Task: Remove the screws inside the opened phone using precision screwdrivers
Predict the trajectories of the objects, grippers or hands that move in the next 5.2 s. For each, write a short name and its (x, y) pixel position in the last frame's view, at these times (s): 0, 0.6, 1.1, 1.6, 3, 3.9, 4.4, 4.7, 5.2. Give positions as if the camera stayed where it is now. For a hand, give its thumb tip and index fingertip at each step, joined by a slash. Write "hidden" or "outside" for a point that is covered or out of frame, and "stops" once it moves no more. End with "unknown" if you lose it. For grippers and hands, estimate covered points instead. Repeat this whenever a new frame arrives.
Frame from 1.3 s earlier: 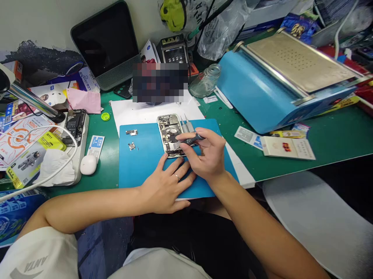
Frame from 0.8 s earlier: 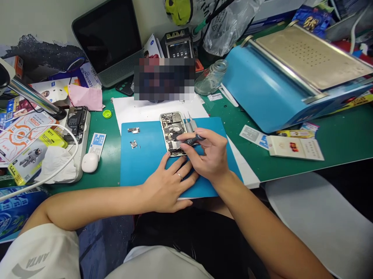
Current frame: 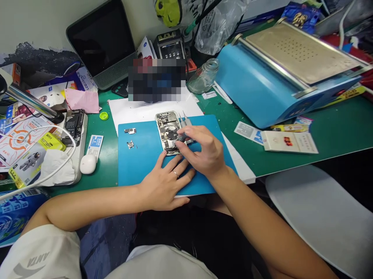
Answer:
dark gray precision screwdriver: (182, 139) (183, 138) (185, 138) (185, 137) (186, 135) (190, 134) (188, 135) (180, 140) (179, 141)
right hand: (177, 143)/(183, 132) (177, 141)/(183, 132) (181, 143)/(186, 131) (178, 142)/(187, 128) (181, 142)/(190, 124) (184, 140)/(197, 119) (180, 141)/(193, 125) (173, 147)/(186, 134) (170, 148)/(182, 135)

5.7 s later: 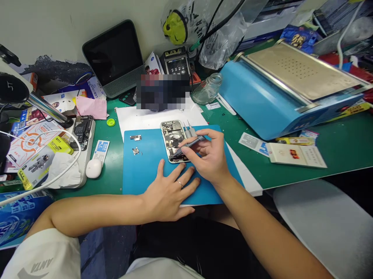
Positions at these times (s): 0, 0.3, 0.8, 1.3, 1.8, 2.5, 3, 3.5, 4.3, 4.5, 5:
dark gray precision screwdriver: (189, 145) (189, 145) (195, 142) (195, 142) (196, 141) stops
right hand: (182, 149)/(196, 136) (183, 149)/(196, 135) (188, 145)/(205, 132) stops

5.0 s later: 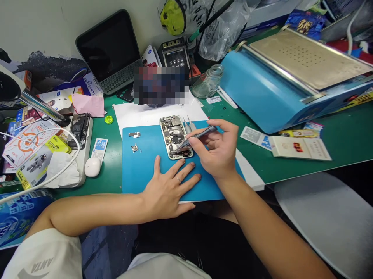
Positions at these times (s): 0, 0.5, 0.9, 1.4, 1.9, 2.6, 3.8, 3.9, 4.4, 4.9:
dark gray precision screwdriver: (197, 136) (196, 137) (197, 137) (198, 136) (198, 137) (199, 137) (180, 146) (180, 146) (174, 142) (179, 140)
right hand: (190, 141)/(206, 125) (189, 141)/(204, 126) (190, 141)/(205, 126) (190, 141)/(206, 126) (190, 140)/(205, 125) (192, 140)/(206, 124) (175, 150)/(182, 138) (175, 150)/(180, 138) (168, 147)/(173, 133) (172, 143)/(175, 131)

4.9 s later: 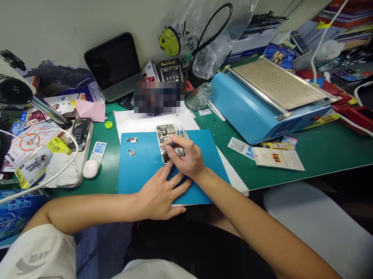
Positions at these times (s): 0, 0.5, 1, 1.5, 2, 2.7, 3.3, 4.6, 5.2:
dark gray precision screwdriver: (173, 146) (172, 147) (171, 147) (170, 146) (171, 148) (173, 145) (176, 144) (176, 143) (183, 140)
right hand: (167, 148)/(169, 137) (168, 151)/(168, 140) (172, 149)/(171, 140) (166, 151)/(169, 141) (170, 150)/(169, 140) (172, 150)/(172, 138) (171, 149)/(179, 133) (170, 148)/(179, 133) (177, 144)/(186, 127)

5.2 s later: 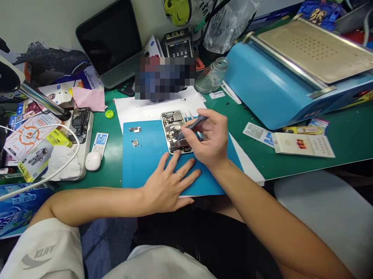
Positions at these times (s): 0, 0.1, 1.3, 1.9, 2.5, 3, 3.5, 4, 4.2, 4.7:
dark gray precision screwdriver: (191, 127) (193, 126) (204, 119) (199, 125) (192, 127) (191, 128) (186, 126) stops
right hand: (184, 132)/(196, 112) (186, 131)/(198, 111) (194, 123)/(209, 102) (193, 127)/(209, 104) (186, 128)/(194, 111) (184, 129)/(192, 111) (181, 130)/(189, 112) stops

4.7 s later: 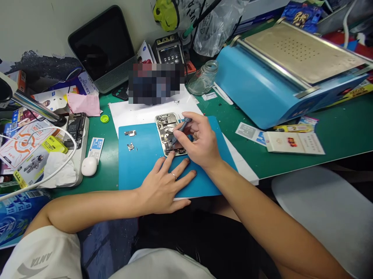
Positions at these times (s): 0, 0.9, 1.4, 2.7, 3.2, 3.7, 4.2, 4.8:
dark gray precision screwdriver: (180, 130) (183, 129) (198, 127) (175, 152) stops
left hand: (190, 203)/(196, 171) (191, 202)/(196, 171) (191, 203)/(195, 171) (192, 202)/(196, 178) stops
right hand: (176, 133)/(181, 115) (179, 131)/(184, 114) (196, 128)/(194, 113) (175, 149)/(172, 151) stops

